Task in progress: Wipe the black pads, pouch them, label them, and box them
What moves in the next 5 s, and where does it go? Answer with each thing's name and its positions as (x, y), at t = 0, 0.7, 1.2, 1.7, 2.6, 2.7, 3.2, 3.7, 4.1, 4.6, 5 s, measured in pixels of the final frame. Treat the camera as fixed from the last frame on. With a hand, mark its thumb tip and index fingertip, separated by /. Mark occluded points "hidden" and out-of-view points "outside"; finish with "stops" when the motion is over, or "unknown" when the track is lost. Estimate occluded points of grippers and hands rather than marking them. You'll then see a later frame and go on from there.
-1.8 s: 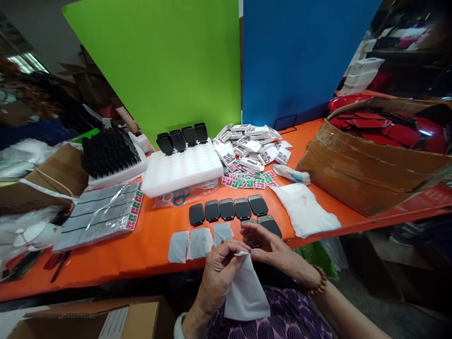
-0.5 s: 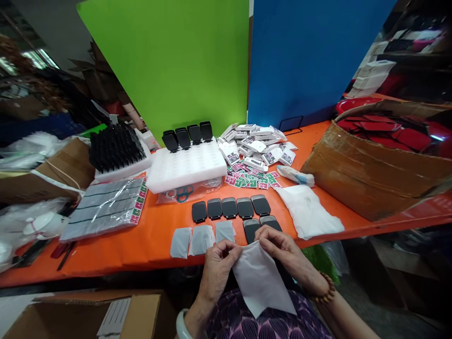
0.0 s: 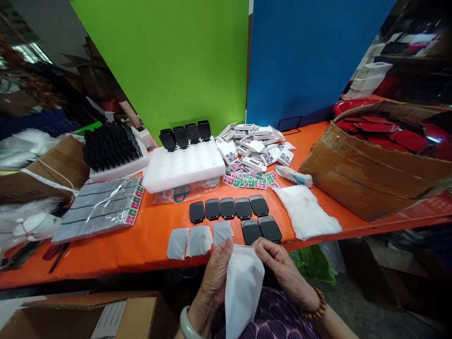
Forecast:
white translucent pouch: (243, 284) (238, 260) (243, 261) (245, 254) (245, 260) (252, 258) (249, 250) (247, 253) (250, 257) (248, 239) (242, 235)
black pad: (251, 232) (250, 233) (252, 233) (253, 237) (258, 246) (258, 247) hidden hidden hidden hidden hidden
left hand: (234, 238)/(239, 251) (234, 258)/(236, 264) (239, 261)/(241, 265) (245, 261)/(249, 266) (253, 267)/(257, 271) (254, 264)/(257, 268) (239, 245)/(239, 246) (246, 258)/(241, 247) (248, 258)/(243, 255) (240, 244)/(230, 234) (235, 247)/(230, 240)
right hand: (257, 248)/(263, 264) (256, 239)/(250, 226) (256, 239)/(248, 225) (255, 236)/(255, 227) (256, 251)/(251, 241) (257, 252)/(251, 243) (250, 245)/(247, 249) (247, 231)/(245, 240) (249, 247)/(243, 232) (248, 233)/(245, 222) (244, 230)/(240, 221)

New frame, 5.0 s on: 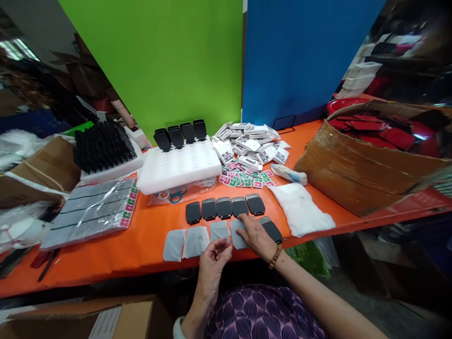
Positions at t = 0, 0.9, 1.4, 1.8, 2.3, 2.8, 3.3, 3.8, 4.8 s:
white translucent pouch: hidden (295, 196) (309, 196) (253, 250) (247, 258) (265, 281) (254, 270) (266, 261) (261, 264)
left hand: (232, 247)/(227, 240) (244, 242)/(240, 240) (248, 237)/(246, 235) (241, 228)/(241, 226) (246, 242)/(245, 240) (257, 255)/(251, 249) (252, 239)/(244, 252) (251, 235)/(251, 247) (259, 261)/(260, 269)
right hand: (240, 230)/(236, 221) (297, 199)/(294, 199) (306, 204)/(308, 207) (261, 252)/(258, 257) (259, 265)/(258, 272) (257, 260)/(252, 240) (258, 251)/(259, 257) (268, 245)/(275, 264) (271, 239)/(260, 221)

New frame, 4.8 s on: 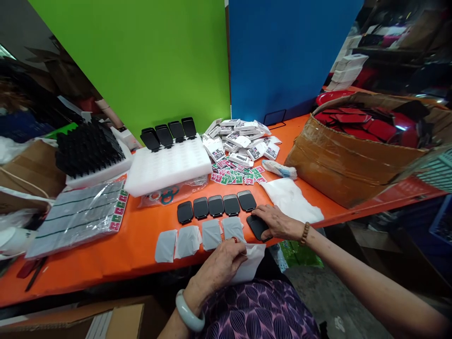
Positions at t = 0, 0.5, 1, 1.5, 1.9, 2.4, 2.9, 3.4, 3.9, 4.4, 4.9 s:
black pad: (258, 227) (263, 217) (256, 239) hidden hidden hidden hidden hidden hidden hidden hidden
white translucent pouch: (249, 262) (252, 265) (252, 262) (255, 252) (249, 244) (246, 252) (261, 231) (253, 223) stops
white translucent pouch: hidden hidden hidden hidden hidden hidden hidden hidden hidden (284, 194) (246, 203)
left hand: (248, 259)/(249, 267) (246, 255)/(250, 263) (254, 258)/(256, 264) (253, 252)/(255, 257) (242, 250)/(239, 241) (247, 250)/(244, 247) (258, 260)/(259, 247) (245, 245)/(246, 238) (245, 239)/(245, 233) (246, 244)/(248, 236) (230, 209)/(238, 210)
right hand: (262, 236)/(251, 218) (261, 218)/(258, 215) (255, 243)/(251, 237) (251, 251)/(245, 244) (253, 224)/(250, 231) (245, 250)/(240, 227) (259, 225)/(262, 213) (255, 217)/(251, 210) (290, 196)/(285, 196) (288, 192)/(286, 194) (257, 209)/(258, 213)

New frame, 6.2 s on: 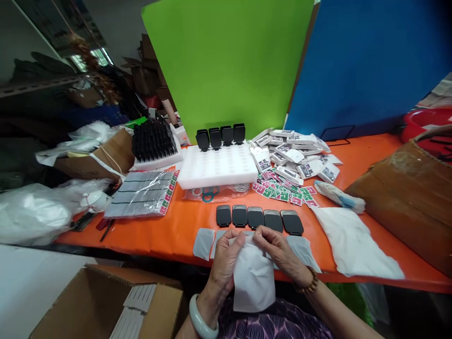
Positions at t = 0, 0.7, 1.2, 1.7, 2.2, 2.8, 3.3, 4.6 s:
white translucent pouch: (253, 276) (228, 271) (215, 269) (244, 265) (261, 263) (266, 233) (265, 237) (251, 242)
black pad: (223, 216) (223, 217) (221, 211) (247, 236) hidden hidden hidden hidden
left hand: (247, 235)/(242, 241) (221, 258)/(221, 263) (217, 256)/(217, 259) (243, 254)/(239, 261) (264, 256)/(255, 262) (249, 249)/(247, 244) (242, 239)/(246, 241) (249, 241)/(247, 237)
right hand: (253, 235)/(261, 247) (227, 224)/(225, 213) (223, 210)/(221, 204) (251, 236)/(252, 227) (263, 256)/(258, 229) (271, 219)/(270, 225) (278, 223)/(275, 226) (253, 243)/(247, 234)

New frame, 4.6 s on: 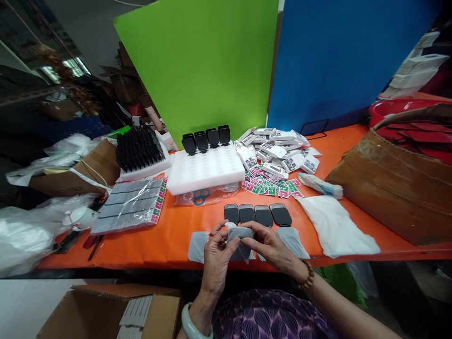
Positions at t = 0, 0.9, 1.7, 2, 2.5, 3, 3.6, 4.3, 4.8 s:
white translucent pouch: (239, 239) (199, 217) stops
white translucent pouch: hidden hidden hidden hidden (325, 215) (328, 208) (264, 227) (273, 263) (249, 269)
left hand: (239, 238)/(237, 235) (199, 211)/(193, 210) (220, 217)/(210, 211) (241, 222)/(232, 216) (256, 229)/(249, 223) (280, 231)/(275, 230) (260, 223)/(253, 227) (256, 230)/(249, 242) (243, 248)/(240, 255)
right hand: (242, 240)/(236, 232) (338, 217)/(336, 219) (330, 211)/(324, 211) (341, 209)/(340, 213) (330, 214)/(325, 211) (333, 219)/(335, 221) (273, 239)/(276, 221) (266, 228)/(267, 231) (249, 228)/(250, 230)

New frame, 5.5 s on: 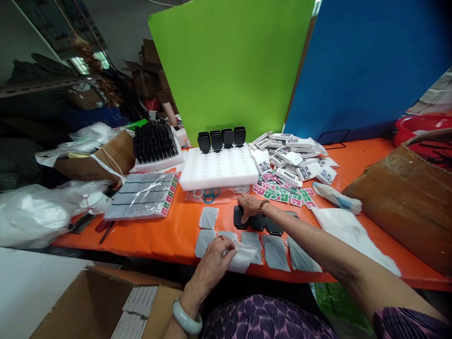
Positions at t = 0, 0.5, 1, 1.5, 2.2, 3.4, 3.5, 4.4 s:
white translucent pouch: (242, 257) (246, 251) (265, 255) (280, 247) (271, 242) (228, 216) (227, 215) (231, 212)
black pad: (240, 218) (250, 220) (270, 238) hidden hidden hidden hidden hidden
left hand: (235, 251)/(238, 256) (240, 246)/(241, 251) (264, 248)/(264, 254) (277, 243)/(276, 251) (269, 249)/(266, 244) (225, 212)/(220, 208) (226, 211)/(221, 207) (246, 227)/(238, 216)
right hand: (244, 222)/(241, 208) (252, 218)/(258, 212) (267, 242)/(273, 237) (270, 253)/(268, 227) (266, 215)/(265, 226) (341, 229)/(340, 225) (363, 231)/(362, 228) (346, 223)/(341, 223)

